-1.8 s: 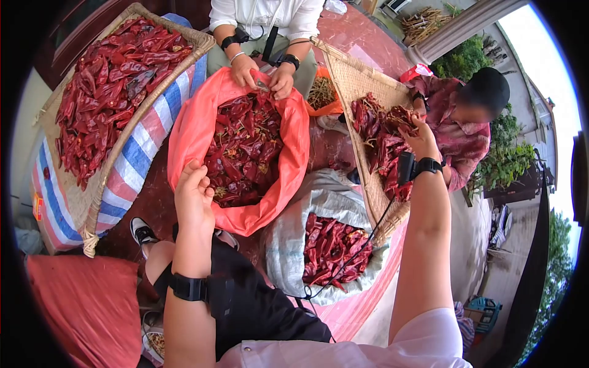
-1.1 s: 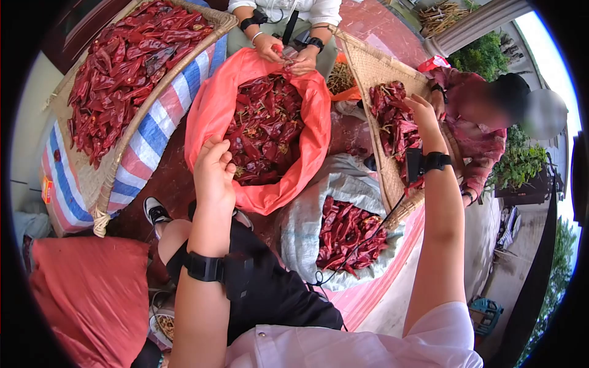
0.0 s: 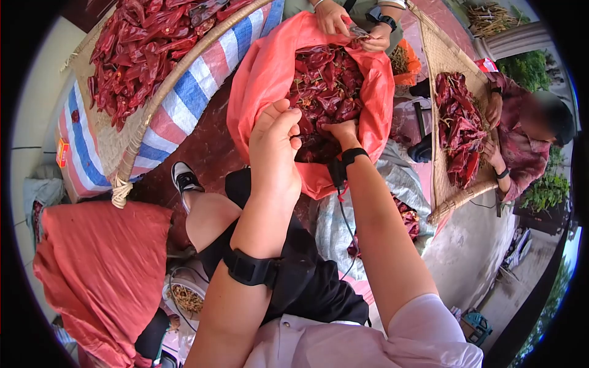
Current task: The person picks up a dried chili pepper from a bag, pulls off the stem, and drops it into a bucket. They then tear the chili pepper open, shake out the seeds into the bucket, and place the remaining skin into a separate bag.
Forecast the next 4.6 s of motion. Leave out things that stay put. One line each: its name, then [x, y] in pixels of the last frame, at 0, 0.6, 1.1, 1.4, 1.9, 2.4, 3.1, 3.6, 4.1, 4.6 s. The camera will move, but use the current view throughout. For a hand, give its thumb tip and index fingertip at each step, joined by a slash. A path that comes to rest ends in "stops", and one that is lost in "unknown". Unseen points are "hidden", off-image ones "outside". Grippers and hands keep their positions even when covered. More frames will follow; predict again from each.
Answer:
handful of dried red chilies: hidden hidden hidden hidden hidden hidden hidden hidden [308, 140] [327, 105]
right hand: [321, 128]/[357, 119] [320, 138]/[334, 122] [319, 129]/[326, 103] [294, 165]/[291, 139] [295, 163]/[324, 123] [297, 153]/[334, 123] [292, 167]/[303, 133] [294, 163]/[296, 138] [311, 153]/[309, 131] [335, 119]/[336, 101]

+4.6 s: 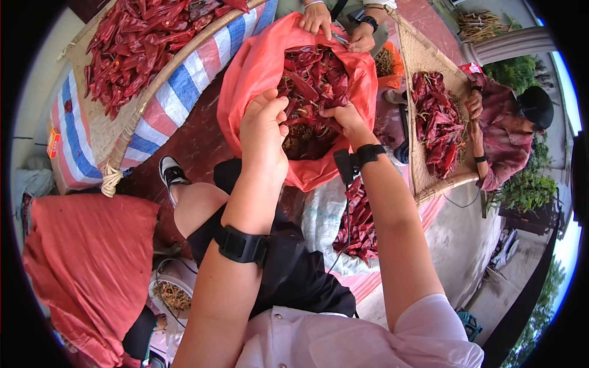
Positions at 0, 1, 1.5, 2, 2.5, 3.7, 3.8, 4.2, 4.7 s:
handful of dried red chilies: [313, 101] [433, 100] [453, 144] [443, 145] hidden hidden hidden hidden hidden
right hand: [320, 113]/[322, 97] [442, 105]/[439, 102] [467, 157]/[473, 138] [478, 138]/[483, 139] [309, 122]/[314, 119] [279, 132]/[283, 123] [264, 122]/[270, 97] [248, 118]/[257, 96] [248, 136]/[249, 114]

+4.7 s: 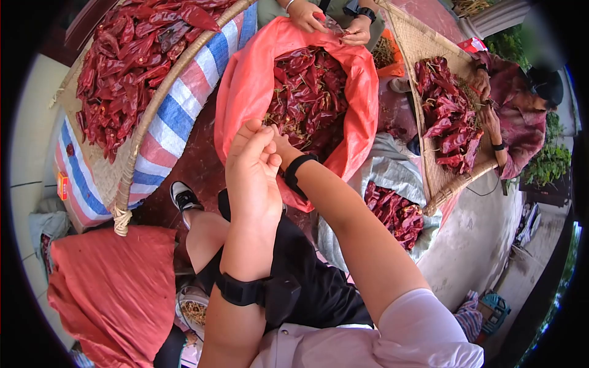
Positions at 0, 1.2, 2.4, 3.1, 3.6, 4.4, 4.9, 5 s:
handful of dried red chilies: hidden [312, 113] [462, 87] [457, 108] hidden hidden hidden hidden
right hand: [251, 154]/[248, 131] [320, 117]/[328, 97] [470, 93]/[472, 81] [420, 68]/[427, 55] [300, 165]/[278, 150] [313, 171]/[291, 157] [310, 170]/[294, 161] [309, 169]/[294, 160]

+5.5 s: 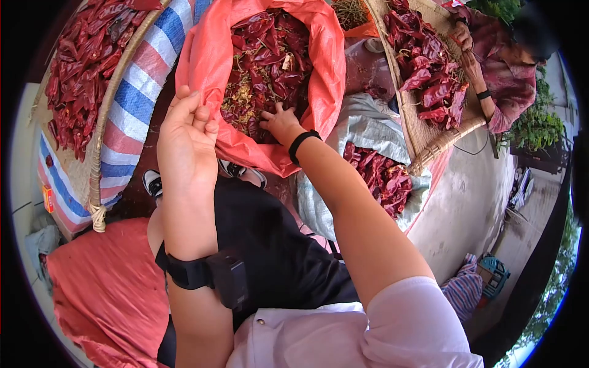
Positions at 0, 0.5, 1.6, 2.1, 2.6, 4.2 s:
handful of dried red chilies: hidden [273, 106] [274, 85] [275, 74] [336, 30] [438, 67]
right hand: [273, 129]/[262, 126] [274, 124]/[268, 124] [282, 75]/[278, 54] [291, 62]/[287, 46] [347, 21]/[339, 17] [465, 48]/[473, 42]

